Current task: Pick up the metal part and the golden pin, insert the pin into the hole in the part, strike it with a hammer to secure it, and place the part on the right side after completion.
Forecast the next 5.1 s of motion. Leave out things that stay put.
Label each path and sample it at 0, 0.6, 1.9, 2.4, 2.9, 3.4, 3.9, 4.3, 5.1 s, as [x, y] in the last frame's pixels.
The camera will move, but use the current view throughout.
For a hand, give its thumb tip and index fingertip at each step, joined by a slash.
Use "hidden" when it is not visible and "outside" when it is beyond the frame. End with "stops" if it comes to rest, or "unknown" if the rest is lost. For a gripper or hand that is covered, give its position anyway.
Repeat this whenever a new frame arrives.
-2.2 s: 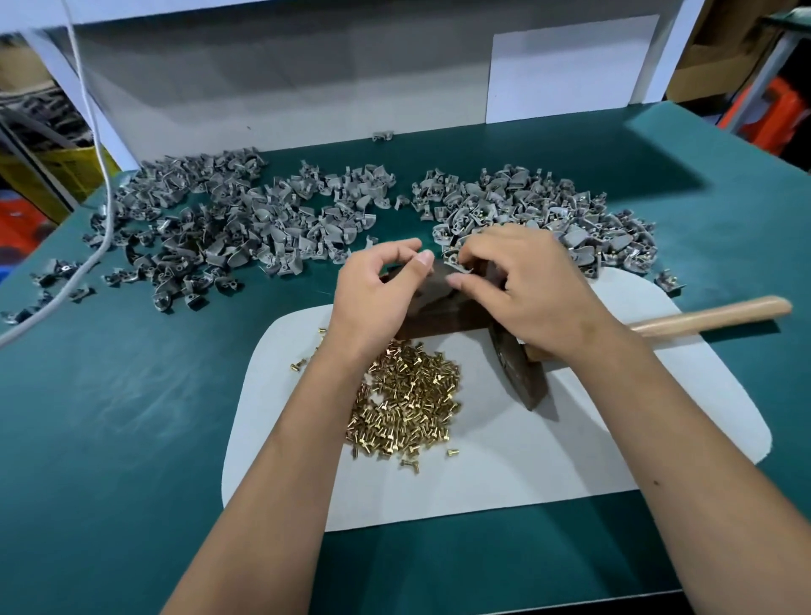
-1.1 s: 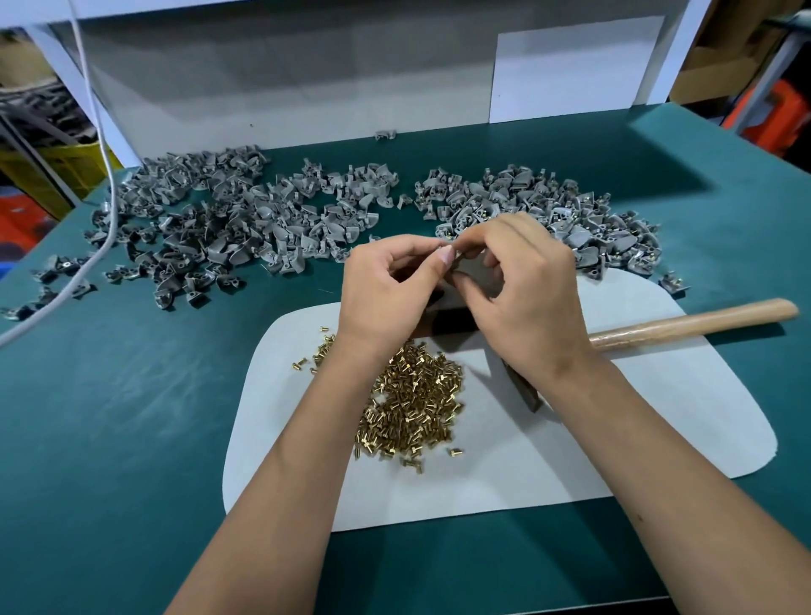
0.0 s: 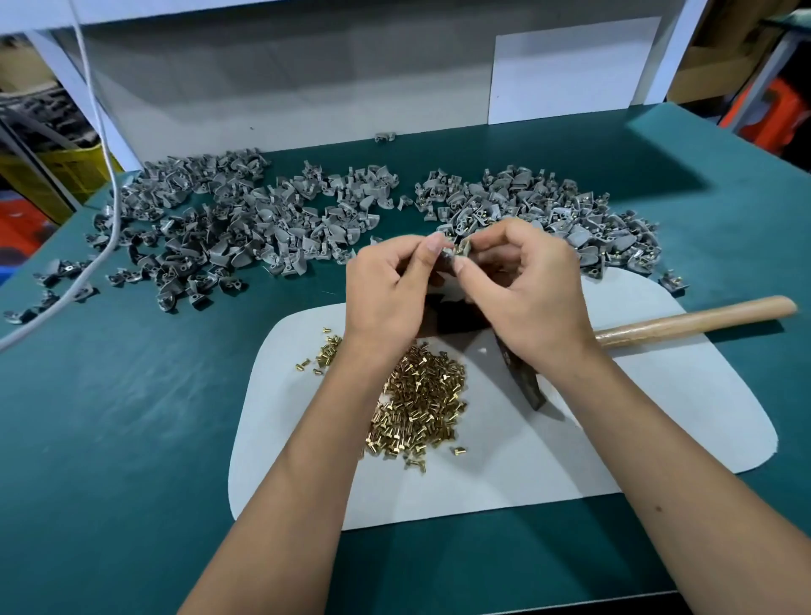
wooden-handled hammer: [644, 331] [644, 331] [667, 286] [650, 321] [641, 340] stops
small gray metal part: [450, 252] [454, 282] [452, 282] [458, 282] [473, 260] hidden hidden hidden hidden
small golden pin: [464, 247] [456, 279] [452, 279] [459, 279] [473, 258] hidden hidden hidden hidden
small gray metal part: hidden hidden hidden hidden hidden hidden [342, 271] [318, 243] [262, 250]
left hand: [436, 241]/[448, 253] [445, 284]/[451, 261] [445, 282]/[445, 279] [444, 279]/[449, 281] [417, 249]/[421, 252] [285, 249]/[288, 251] [294, 260]/[297, 251] [315, 251]/[312, 241] [271, 260]/[259, 252]
right hand: [457, 259]/[467, 246] [520, 287]/[533, 289] [491, 243]/[500, 250] [519, 353]/[524, 343] [473, 269]/[472, 252] [416, 239]/[413, 236] [347, 269]/[340, 267] [320, 235]/[329, 224] [320, 336]/[331, 347]

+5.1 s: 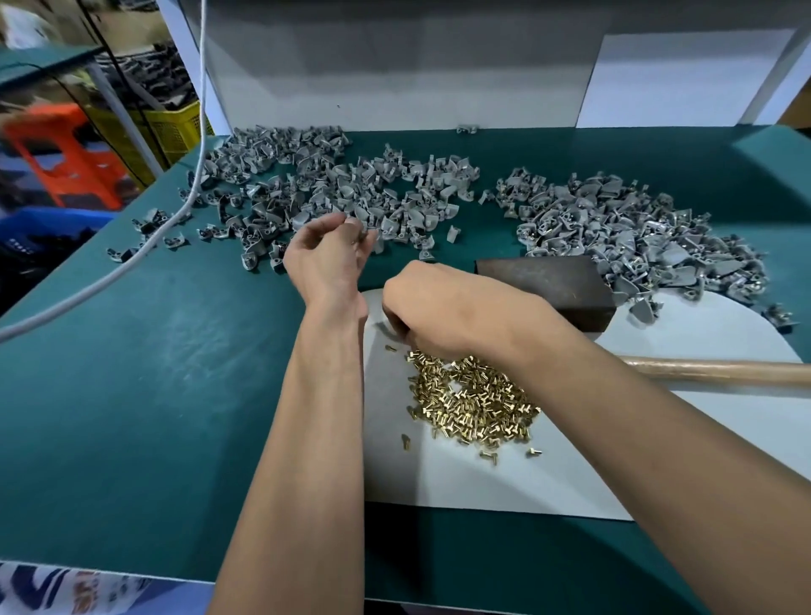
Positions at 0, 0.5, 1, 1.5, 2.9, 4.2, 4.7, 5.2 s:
wooden-handled hammer: [710, 372] [710, 372] [710, 372] [710, 372] [710, 372] [710, 372] [765, 372] outside
small gray metal part: [354, 224] [509, 234] [550, 260] [558, 260] [551, 260] [552, 266] [544, 287] [546, 284]
small golden pin: hidden [547, 252] [561, 261] [564, 262] hidden [554, 263] [545, 283] [547, 281]
left hand: [360, 235]/[351, 226] [507, 252]/[514, 225] [544, 278]/[545, 255] [549, 283]/[551, 264] [552, 289]/[549, 240] [548, 286]/[557, 252] [533, 285]/[538, 269] [537, 291]/[540, 283]
right hand: [401, 316]/[416, 328] [561, 261]/[550, 249] [566, 268]/[591, 245] [571, 268]/[598, 250] [572, 259]/[569, 250] [564, 272]/[556, 268] [621, 388]/[626, 368] [610, 239]/[627, 259]

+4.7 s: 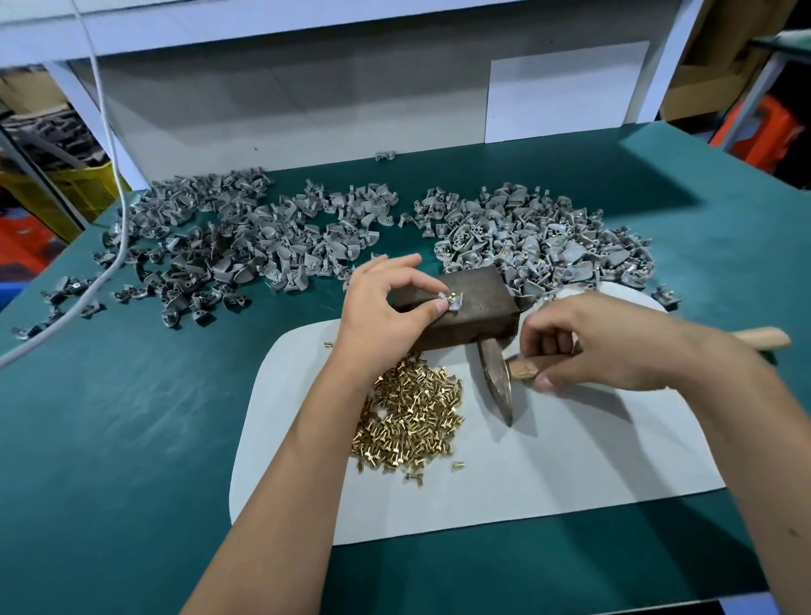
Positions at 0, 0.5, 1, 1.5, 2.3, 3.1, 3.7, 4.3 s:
wooden-handled hammer: [640, 353] [664, 307] [650, 329] [653, 309] [640, 351] [623, 352] stops
small gray metal part: [452, 302] [453, 298] [453, 298] [451, 298] [448, 300] [448, 298] [451, 287] [430, 287]
small golden pin: [452, 298] [453, 296] [450, 296] [450, 295] [448, 297] [447, 294] [452, 286] [430, 285]
left hand: [443, 301]/[443, 286] [447, 306]/[447, 299] [446, 307]/[446, 298] [443, 307]/[445, 300] [446, 308]/[447, 297] [439, 296]/[445, 294] [424, 274]/[428, 279] [420, 279]/[426, 277]
right hand: [534, 386]/[534, 366] [491, 253]/[512, 268] [487, 244]/[498, 244] [484, 250]/[504, 260] [481, 266]/[496, 274] [478, 301]/[480, 288] [437, 304]/[464, 296] [527, 399]/[524, 362]

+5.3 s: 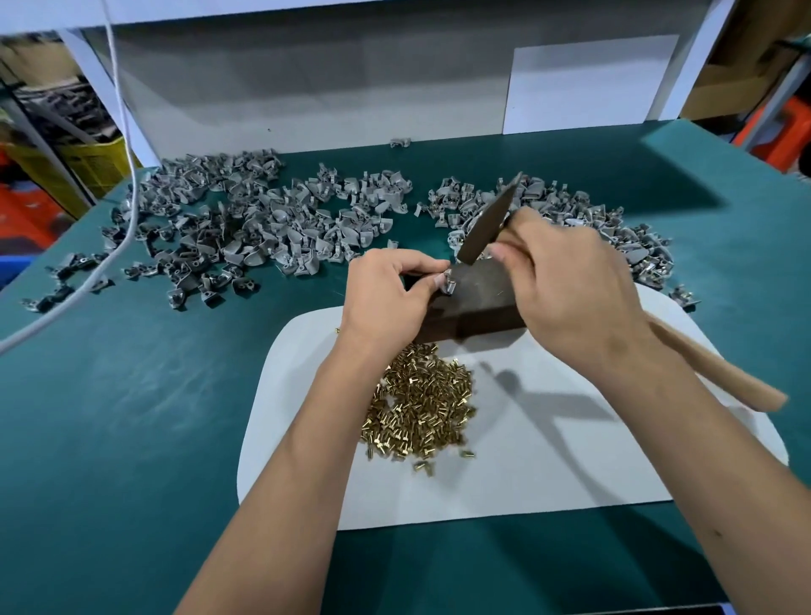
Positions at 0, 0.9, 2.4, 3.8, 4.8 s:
wooden-handled hammer: [651, 325] [673, 318] [652, 346] stops
small gray metal part: [449, 284] [459, 285] [496, 250] hidden hidden
small gray metal part: hidden hidden hidden [349, 257] [407, 260]
left hand: [437, 277]/[443, 265] [444, 291]/[447, 285] [420, 255]/[425, 262] [368, 261]/[349, 250] [411, 271]/[405, 256]
right hand: [490, 244]/[497, 241] [512, 228]/[520, 248] [482, 255]/[485, 235] [320, 469]/[335, 465] [503, 252]/[490, 248]

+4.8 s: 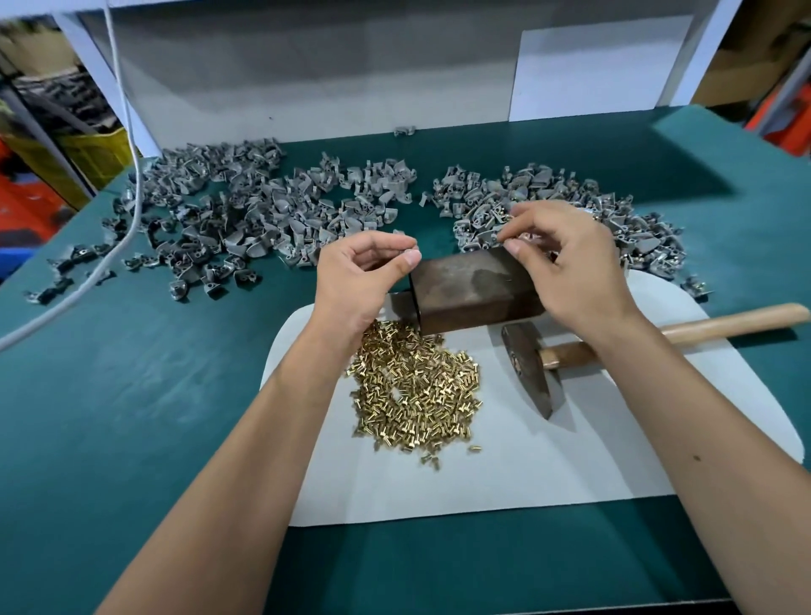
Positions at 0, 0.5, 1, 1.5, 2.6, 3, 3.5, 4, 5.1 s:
wooden-handled hammer: [672, 336] [672, 336] [672, 336] [672, 336] [672, 336] [673, 343] [675, 306] [724, 277] [690, 292]
small gray metal part: [413, 250] [412, 244] [452, 245] [464, 252] [475, 263] [476, 278] stops
small golden pin: [498, 242] [513, 227] [474, 238] [467, 253] [474, 269] stops
left hand: [418, 261]/[411, 246] [415, 252]/[412, 239] [454, 263]/[453, 232] [467, 272]/[458, 248] [480, 280]/[470, 245] [465, 276]/[469, 265] [467, 286]/[462, 280] stops
right hand: [512, 242]/[499, 237] [522, 228]/[513, 219] [485, 247]/[482, 235] [478, 250]/[471, 241] [489, 260]/[486, 265] [555, 387]/[557, 356] [519, 240]/[542, 268] [523, 209]/[543, 237] [512, 190]/[523, 209]

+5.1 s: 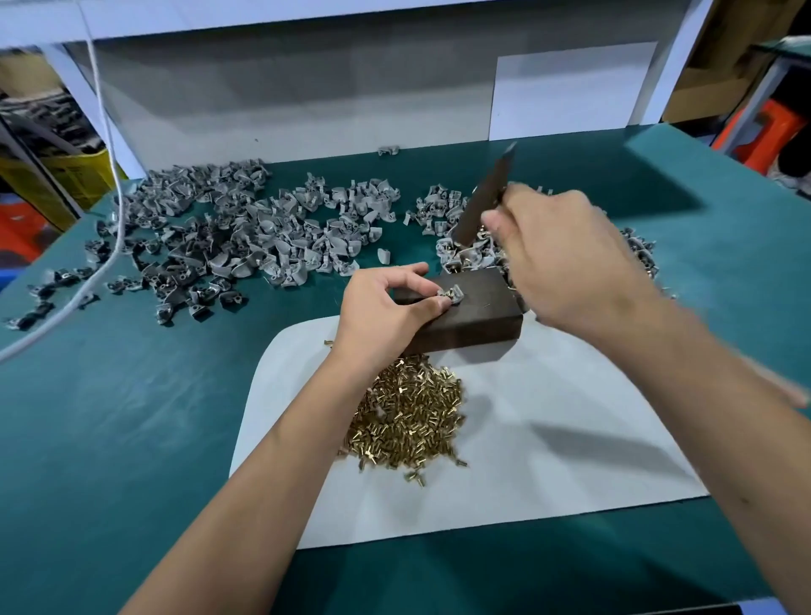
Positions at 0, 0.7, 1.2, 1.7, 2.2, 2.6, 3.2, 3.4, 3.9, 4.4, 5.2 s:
wooden-handled hammer: [653, 308] [638, 312] [665, 297] [659, 325] [657, 358] [657, 358] [657, 358] [657, 358] [661, 312] [635, 308] [617, 317]
small gray metal part: [454, 294] [453, 295] [452, 294] [447, 292] [450, 295] [449, 297] [451, 289] [431, 277] [435, 294] stops
small golden pin: [451, 292] [450, 293] [452, 292] [447, 290] [450, 293] [448, 294] [450, 284] [431, 273] [437, 289] stops
left hand: [447, 303]/[444, 297] [447, 302]/[447, 296] [447, 302]/[445, 294] [437, 293]/[441, 292] [439, 296]/[444, 295] [432, 293]/[438, 298] [437, 285]/[438, 295] [417, 271]/[420, 275] [427, 282]/[431, 287] [427, 287]/[434, 277] [420, 285]/[425, 276]
right hand: [485, 213]/[497, 230] [480, 232]/[495, 251] [475, 256]/[497, 273] [521, 376]/[527, 364] [440, 311]/[437, 282] [437, 313]/[448, 292] [454, 309]/[468, 290] [512, 370]/[527, 343] [507, 255]/[531, 288] [474, 262]/[490, 276] [460, 260]/[471, 266]

